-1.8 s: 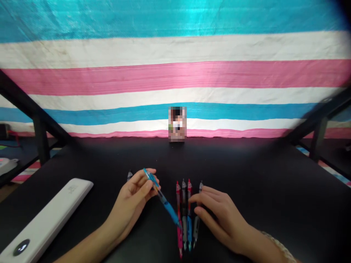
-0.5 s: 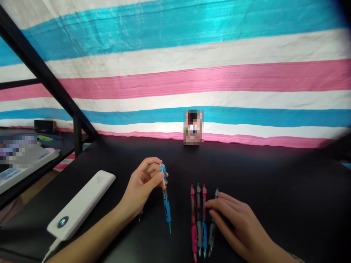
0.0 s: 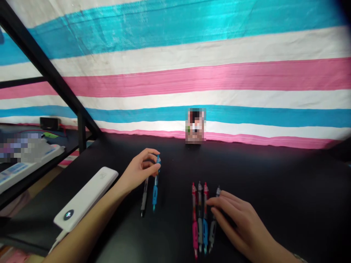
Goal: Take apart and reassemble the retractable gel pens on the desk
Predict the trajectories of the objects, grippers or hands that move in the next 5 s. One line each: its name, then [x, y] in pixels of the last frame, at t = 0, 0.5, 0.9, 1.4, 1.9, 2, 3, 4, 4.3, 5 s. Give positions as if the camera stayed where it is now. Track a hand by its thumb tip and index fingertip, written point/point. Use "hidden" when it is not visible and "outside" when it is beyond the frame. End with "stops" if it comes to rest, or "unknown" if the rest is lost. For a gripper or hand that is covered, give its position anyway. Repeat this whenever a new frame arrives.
blue gel pen: [156, 183] [149, 190] [164, 169] stops
red gel pen with pink grip: [195, 218] [195, 218] [195, 218] [192, 213] [191, 211] [191, 211] [191, 194] [191, 191] [191, 191] [190, 187]
left hand: [161, 164]/[159, 155] [153, 171]/[156, 164] [180, 198]/[197, 193] [184, 208]/[203, 212] [190, 211]/[196, 214] [188, 209]/[194, 214] [179, 191]/[182, 190] [178, 190]/[181, 188] [179, 190]/[181, 188] [174, 184]/[172, 185]
right hand: [215, 209]/[208, 210] [216, 208]/[207, 209] [226, 207]/[216, 204] [220, 212]/[212, 209] [213, 209]/[213, 220] [214, 210]/[215, 221] [217, 196]/[221, 209] [217, 192]/[219, 204] [216, 194]/[219, 203] [236, 193]/[241, 193]

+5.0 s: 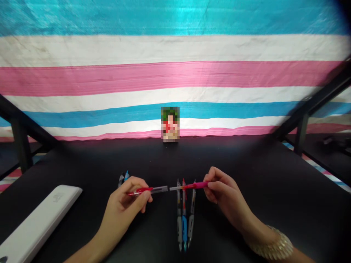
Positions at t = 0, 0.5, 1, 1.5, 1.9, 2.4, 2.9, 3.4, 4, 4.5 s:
red gel pen with pink grip: [166, 188] [166, 189] [166, 195] [168, 194] [167, 194] [166, 194] [165, 195] [166, 196] [160, 199] [143, 217]
left hand: [147, 189]/[146, 191] [148, 190]/[146, 193] [155, 197]/[151, 200] [154, 197]/[150, 198] [154, 195]/[150, 197] [153, 193]/[150, 197] [153, 194]/[150, 197] [155, 194]/[151, 197] [149, 190]/[147, 188] [149, 187]/[147, 177]
right hand: [207, 185]/[211, 184] [210, 186]/[214, 185] [194, 195]/[193, 196] [195, 197]/[192, 190] [193, 196]/[189, 188] [194, 196]/[190, 198] [192, 196]/[189, 196] [191, 199]/[192, 203] [185, 217]/[188, 220] [190, 210]/[183, 210]

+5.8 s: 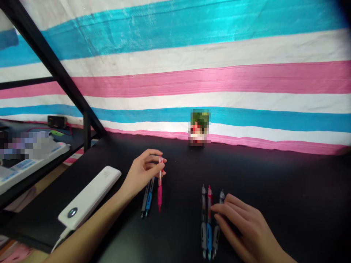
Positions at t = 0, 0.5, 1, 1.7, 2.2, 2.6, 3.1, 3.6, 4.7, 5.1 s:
red gel pen with pink grip: [160, 184] [156, 192] [172, 167] stops
black gel pen with gray grip: [204, 221] [204, 221] [204, 221] [191, 207] [192, 215] [194, 199] [194, 200] [193, 197] [193, 196] [194, 192]
left hand: [165, 163]/[162, 157] [162, 171]/[166, 164] [193, 214]/[207, 212] [188, 205]/[196, 204] [189, 216]/[202, 216] [181, 198]/[192, 191] [180, 199]/[191, 194] [182, 195]/[190, 194] [181, 192]/[184, 191] [182, 187]/[178, 188]
right hand: [221, 214]/[214, 218] [221, 213]/[214, 216] [226, 210]/[217, 211] [216, 220]/[214, 218] [216, 213]/[212, 216] [224, 204]/[224, 215] [220, 206]/[220, 211] [222, 199]/[224, 214] [223, 194]/[225, 209] [225, 195]/[225, 197]

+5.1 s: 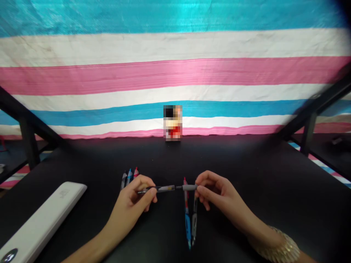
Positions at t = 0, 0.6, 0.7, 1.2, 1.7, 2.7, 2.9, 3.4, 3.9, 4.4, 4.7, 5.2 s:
black gel pen with gray grip: [171, 188] [170, 183] [169, 183] [168, 183] [171, 190] [169, 192] [170, 194] [169, 193] [169, 193] [167, 196] [163, 195] [146, 207]
left hand: [156, 188]/[153, 190] [150, 180]/[148, 185] [150, 180]/[148, 186] [149, 181]/[147, 186] [155, 186]/[151, 191] [158, 189]/[152, 194] [159, 191]/[153, 195] [158, 190]/[153, 195] [158, 190]/[153, 195] [158, 193]/[154, 194] [154, 189]/[151, 186] [147, 178]/[145, 165]
right hand: [195, 186]/[197, 187] [207, 180]/[212, 183] [208, 180]/[212, 183] [211, 178]/[214, 181] [202, 184]/[205, 187] [198, 191]/[194, 188] [197, 194]/[193, 194] [196, 194]/[193, 191] [197, 194]/[194, 194] [197, 196]/[202, 212] [189, 208]/[189, 211] [194, 202]/[184, 197]

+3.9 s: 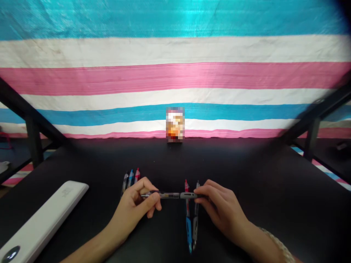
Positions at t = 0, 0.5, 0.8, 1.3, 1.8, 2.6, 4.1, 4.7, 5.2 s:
black gel pen with gray grip: [171, 195] [169, 197] [165, 196] [148, 208] [148, 211] [134, 190] [139, 191] stops
red gel pen with blue grip: [188, 215] [188, 215] [188, 215] [188, 215] [188, 215] [188, 215] [178, 220] [170, 214] [169, 216]
left hand: [160, 191]/[155, 196] [159, 195]/[155, 195] [156, 191]/[153, 187] [149, 179]/[147, 166] [152, 184]/[150, 172] [139, 167]/[137, 158] [179, 220]/[186, 220] [174, 215]/[169, 222] [172, 216]/[166, 229]
right hand: [199, 196]/[195, 197] [199, 198]/[204, 215] [190, 211]/[191, 214] [196, 205]/[186, 199] [197, 204]/[184, 199] [198, 202]/[188, 198] [207, 193]/[198, 189] [187, 212]/[195, 221] [187, 214]/[190, 219]

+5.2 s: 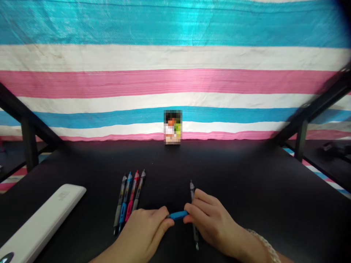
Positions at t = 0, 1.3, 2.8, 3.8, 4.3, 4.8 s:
red gel pen with blue grip: [167, 217] [173, 198] [172, 196] [172, 195] [172, 189] [172, 189]
left hand: [171, 217]/[165, 230] [156, 203]/[164, 198] [157, 197]/[164, 194] [156, 195]/[161, 192] [150, 188]/[151, 193] [151, 188]/[151, 192]
right hand: [185, 214]/[188, 219] [193, 192]/[194, 201] [191, 192]/[196, 204] [192, 192]/[194, 197] [210, 189]/[213, 186] [210, 188]/[214, 186]

